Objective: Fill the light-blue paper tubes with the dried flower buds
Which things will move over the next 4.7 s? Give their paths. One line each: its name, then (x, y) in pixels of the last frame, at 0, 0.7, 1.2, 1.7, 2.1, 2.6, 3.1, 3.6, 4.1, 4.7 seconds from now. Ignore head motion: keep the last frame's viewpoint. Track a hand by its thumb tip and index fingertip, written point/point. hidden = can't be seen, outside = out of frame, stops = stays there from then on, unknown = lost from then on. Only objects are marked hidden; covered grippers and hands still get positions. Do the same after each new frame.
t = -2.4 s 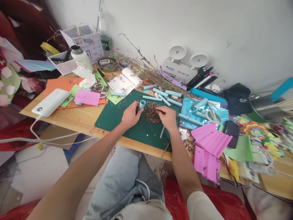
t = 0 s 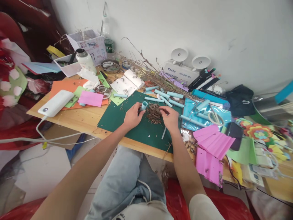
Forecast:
right hand: (162, 110)/(158, 108) (159, 113)/(157, 109) (163, 110)/(159, 109) (164, 109)/(159, 109) (161, 110)/(156, 109) (158, 101)/(155, 99) (148, 103)/(144, 104) (147, 104)/(143, 104) (156, 113)/(153, 112) (157, 111)/(156, 112)

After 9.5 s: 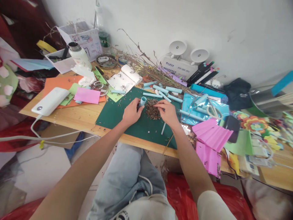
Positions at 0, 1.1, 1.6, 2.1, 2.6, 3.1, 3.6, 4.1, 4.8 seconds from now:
thin pale-blue paper stick: (164, 127) (164, 127) (164, 127) (164, 127) (164, 127) (164, 127) (164, 127) (164, 127) (168, 119)
right hand: (159, 107)/(153, 106) (159, 110)/(156, 108) (161, 108)/(158, 107) (163, 106)/(160, 105) (160, 109)/(156, 106) (162, 105)/(160, 104) (147, 97)/(143, 96) (150, 102)/(142, 103) (170, 116)/(169, 117)

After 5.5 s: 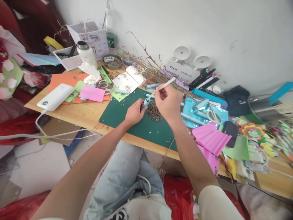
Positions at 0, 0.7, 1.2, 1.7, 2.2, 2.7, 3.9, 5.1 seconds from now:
thin pale-blue paper stick: (162, 87) (153, 91) (157, 92) (158, 89) (152, 90) (157, 87) (160, 88) (160, 91)
right hand: (157, 91)/(155, 91) (152, 92)/(149, 94) (152, 95)/(148, 95) (154, 94)/(150, 94) (150, 95)/(147, 96) (151, 93)/(149, 95) (152, 92)/(154, 99) (152, 95)/(150, 96)

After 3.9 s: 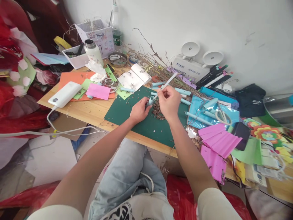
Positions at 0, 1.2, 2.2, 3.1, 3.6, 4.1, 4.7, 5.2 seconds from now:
thin pale-blue paper stick: (165, 86) (166, 86) (159, 92) (164, 91) (179, 120) (172, 132) stops
right hand: (156, 90)/(159, 97) (157, 93)/(155, 95) (154, 95)/(150, 98) (155, 94)/(153, 97) (176, 115)/(175, 115) (161, 117)/(164, 110) (169, 113)/(165, 108) (167, 110)/(163, 109)

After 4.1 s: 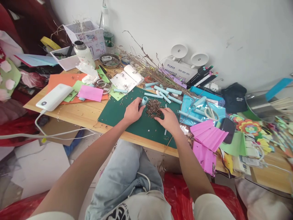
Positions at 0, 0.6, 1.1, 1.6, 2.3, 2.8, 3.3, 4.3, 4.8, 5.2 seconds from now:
right hand: (155, 117)/(158, 110) (162, 112)/(158, 108) (160, 109)/(157, 109) (164, 106)/(162, 104) (148, 99)/(145, 100) (159, 103)/(155, 102) (159, 109)/(156, 108) (160, 106)/(157, 101) (159, 107)/(155, 106) (161, 106)/(159, 105)

